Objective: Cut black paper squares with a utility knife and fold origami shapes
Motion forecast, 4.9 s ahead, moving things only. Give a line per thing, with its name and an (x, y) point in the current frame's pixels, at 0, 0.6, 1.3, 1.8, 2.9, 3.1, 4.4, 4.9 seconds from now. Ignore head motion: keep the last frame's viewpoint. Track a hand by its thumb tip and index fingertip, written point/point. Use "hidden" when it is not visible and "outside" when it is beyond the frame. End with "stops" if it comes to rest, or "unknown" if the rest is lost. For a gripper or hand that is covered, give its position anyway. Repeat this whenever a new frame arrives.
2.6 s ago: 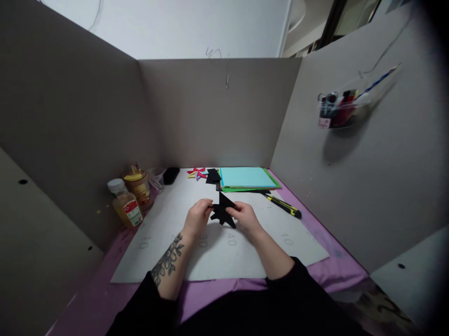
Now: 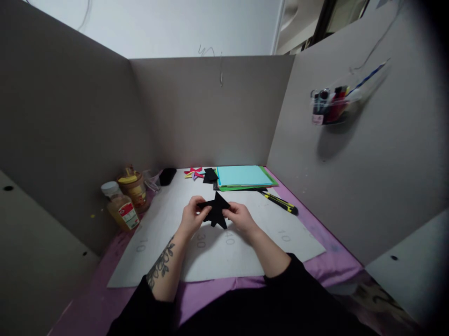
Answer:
black origami star shape: (217, 209) (218, 207) (216, 208) (213, 207) (216, 217) (216, 219) (214, 214) (216, 221)
left hand: (209, 207)/(206, 204) (209, 209)/(211, 206) (210, 211)/(211, 208) (206, 207)/(209, 207) (214, 207)/(212, 207) (216, 211)/(216, 211) (214, 208)/(213, 210) (219, 216)/(217, 217)

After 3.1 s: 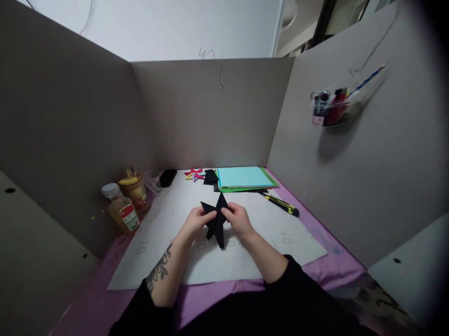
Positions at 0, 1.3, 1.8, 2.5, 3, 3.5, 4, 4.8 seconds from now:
black origami star shape: (217, 220) (214, 215) (216, 223) (215, 214) (204, 204) (199, 202) (195, 201) (179, 194)
left hand: (217, 212)/(217, 213) (214, 210)/(214, 211) (219, 218)/(218, 218) (214, 210)/(213, 211) (205, 201)/(203, 203) unknown
right hand: (222, 208)/(226, 214) (217, 217)/(221, 220) (220, 210)/(221, 213) (215, 216)/(221, 222) (222, 207)/(223, 208) (216, 218)/(218, 219) (213, 228)/(213, 228) (224, 209)/(223, 209)

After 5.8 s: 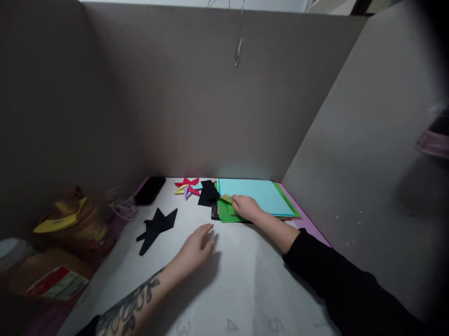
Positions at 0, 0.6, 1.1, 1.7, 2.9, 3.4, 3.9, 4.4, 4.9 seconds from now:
stack of colored paper: (255, 198) (253, 195) (252, 191) (250, 194) (257, 189) (255, 185) (253, 200) (263, 193) (263, 193)
black paper pack in clear sleeve: hidden (243, 205) (243, 205) (243, 205) (257, 205) (256, 195) (333, 141) (251, 193) (254, 193)
left hand: (213, 240)/(215, 228) (229, 213)/(230, 207) (233, 224)/(239, 225) (234, 216)/(239, 216) (239, 190)/(239, 192) (237, 184)/(237, 187) (237, 213)/(240, 210) unknown
right hand: (233, 202)/(233, 205) (243, 215)/(237, 205) (251, 197)/(253, 194) (262, 209)/(265, 205) (262, 224)/(256, 216) (268, 204)/(264, 206) (388, 177)/(375, 168) (266, 218)/(260, 219) (260, 234)/(256, 223)

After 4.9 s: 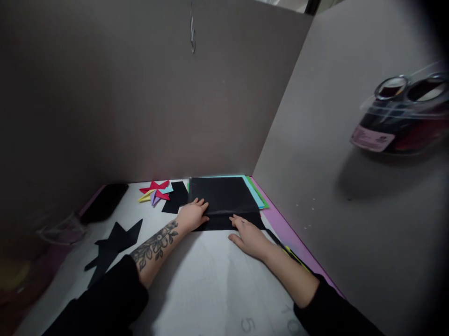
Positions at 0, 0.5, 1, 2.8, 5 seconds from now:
black paper pack in clear sleeve: (222, 196) (222, 190) (226, 189) (232, 221) (232, 221)
black paper sheet: (224, 222) (224, 215) (238, 209) (207, 284) (200, 299)
left hand: (208, 216)/(208, 205) (209, 198)/(206, 204) (211, 187)/(210, 194) (174, 283)/(171, 248) (165, 301)/(162, 262)
right hand: (232, 235)/(229, 223) (234, 213)/(229, 205) (214, 221)/(205, 208) unknown

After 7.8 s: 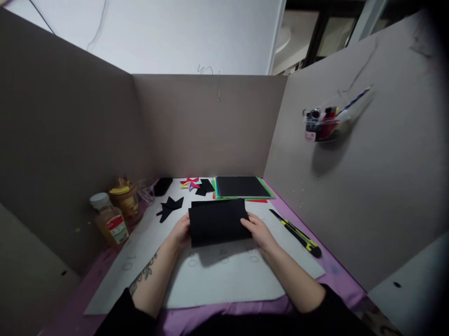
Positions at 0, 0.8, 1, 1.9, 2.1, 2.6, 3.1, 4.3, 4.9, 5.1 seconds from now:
black paper sheet: (219, 222) (223, 212) (222, 216) (227, 224) (227, 225) (228, 224) (224, 220) stops
right hand: (240, 220)/(240, 224) (245, 216)/(248, 222) (243, 218)/(243, 218) (247, 217)/(252, 222) (248, 217)/(251, 220) (248, 217)/(251, 220) (251, 215)/(253, 221) (252, 213)/(256, 220) stops

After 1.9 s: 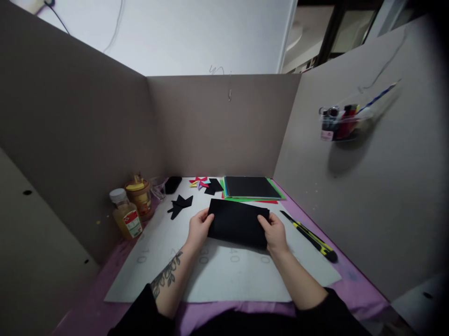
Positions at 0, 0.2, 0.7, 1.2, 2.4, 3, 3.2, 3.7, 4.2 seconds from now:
right hand: (259, 216)/(263, 221) (260, 216)/(262, 220) (260, 216)/(263, 220) (262, 215)/(265, 221) (264, 213)/(267, 219) (264, 213)/(268, 219) (264, 213)/(268, 218) (264, 212)/(269, 214) (264, 213)/(270, 213)

